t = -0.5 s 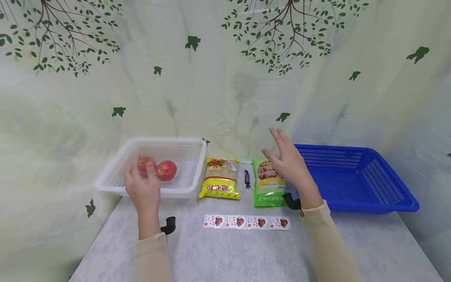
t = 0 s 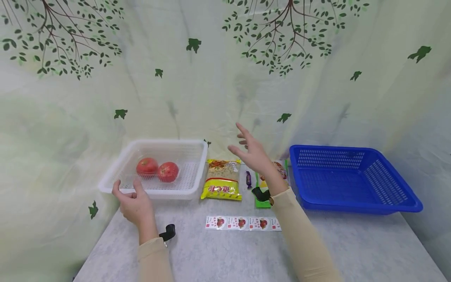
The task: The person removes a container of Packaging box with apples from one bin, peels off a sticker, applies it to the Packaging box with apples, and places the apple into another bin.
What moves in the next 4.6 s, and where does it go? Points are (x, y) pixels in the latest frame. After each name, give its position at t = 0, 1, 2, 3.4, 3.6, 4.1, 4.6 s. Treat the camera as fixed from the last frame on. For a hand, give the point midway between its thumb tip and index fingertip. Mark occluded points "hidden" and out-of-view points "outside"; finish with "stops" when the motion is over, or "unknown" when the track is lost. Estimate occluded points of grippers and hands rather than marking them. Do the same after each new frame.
clear plastic box with two apples: (158, 170) (158, 170) (156, 169) (156, 158) (157, 153) (174, 147) (199, 147)
left hand: (121, 179) (136, 183) stops
right hand: (226, 134) (177, 150) (165, 163) (168, 157) (172, 151) (192, 145) (220, 147)

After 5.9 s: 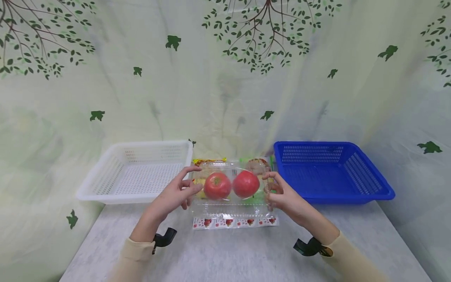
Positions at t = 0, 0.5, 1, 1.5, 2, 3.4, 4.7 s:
clear plastic box with two apples: (231, 189) (240, 227) (238, 243) (238, 249) (237, 246) stops
white strip of apple stickers: (236, 222) (236, 222) (236, 222) (236, 222) (236, 222) (236, 222) (237, 213)
single apple label sticker: (268, 221) (268, 221) (268, 221) (268, 221) (268, 221) (268, 221) (267, 206)
left hand: (196, 179) (203, 219) (203, 238) (202, 243) (202, 237) (190, 214) (192, 217)
right hand: (256, 188) (265, 220) (266, 241) (265, 245) (263, 241) (264, 211) (263, 207)

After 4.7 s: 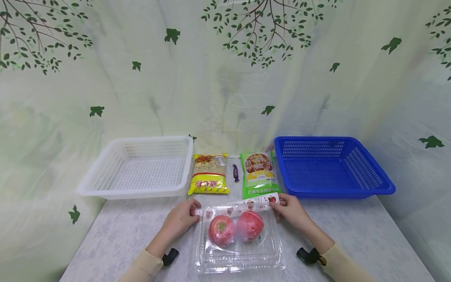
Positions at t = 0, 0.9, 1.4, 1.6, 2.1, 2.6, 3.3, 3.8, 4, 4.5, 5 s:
white strip of apple stickers: (237, 208) (239, 187) (235, 173) (239, 175) (256, 201) (248, 214) (250, 220) (248, 223) (245, 225) (253, 226) (252, 228)
single apple label sticker: (268, 201) (261, 178) (253, 154) (249, 150) (249, 160) (248, 180) (245, 186) (244, 188) (246, 191) (247, 192) (249, 194)
left hand: (193, 212) (218, 180) (225, 178) (232, 174) (246, 174) (236, 168) (234, 176) (233, 178) stops
right hand: (264, 201) (257, 182) (248, 151) (247, 142) (245, 156) (243, 171) (239, 178) (237, 180) (237, 179) (239, 180) (241, 181)

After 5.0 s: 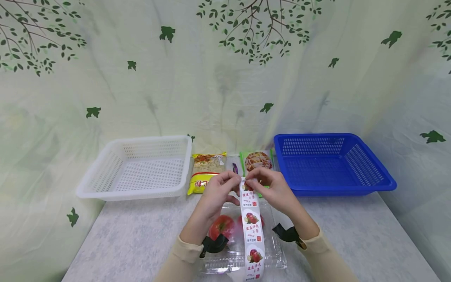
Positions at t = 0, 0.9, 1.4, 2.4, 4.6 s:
white strip of apple stickers: (252, 228) (247, 226) (242, 224) (235, 219) hidden
left hand: (235, 180) (236, 181) (235, 180) (216, 173) unknown
right hand: (240, 181) (243, 179) (243, 179) (249, 178) (252, 174)

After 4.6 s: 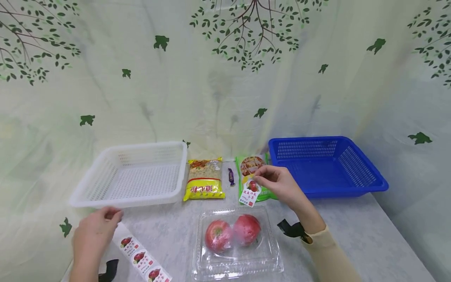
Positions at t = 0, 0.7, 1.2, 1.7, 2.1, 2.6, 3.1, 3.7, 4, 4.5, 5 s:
single apple label sticker: (250, 193) (242, 207) (240, 208) (237, 210) (237, 220) (236, 227) (236, 230) (237, 236) (236, 235) stops
right hand: (247, 179) (236, 191) (232, 191) (236, 198) (234, 209) (233, 217) (233, 220) (233, 226) (231, 226) (231, 223) (231, 223)

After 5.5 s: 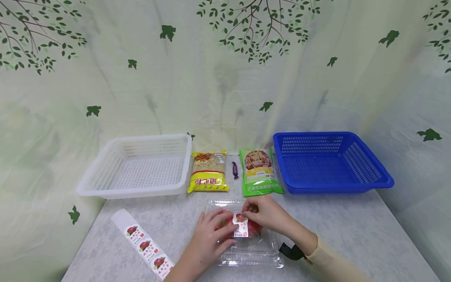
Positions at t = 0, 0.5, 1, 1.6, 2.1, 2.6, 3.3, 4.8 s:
left hand: (231, 234) (234, 237) (237, 235) (237, 235) (237, 243) (236, 242) (237, 235) (233, 243)
right hand: (237, 215) (239, 215) (241, 221) (243, 236) (245, 243) (246, 245) (244, 237) (247, 243)

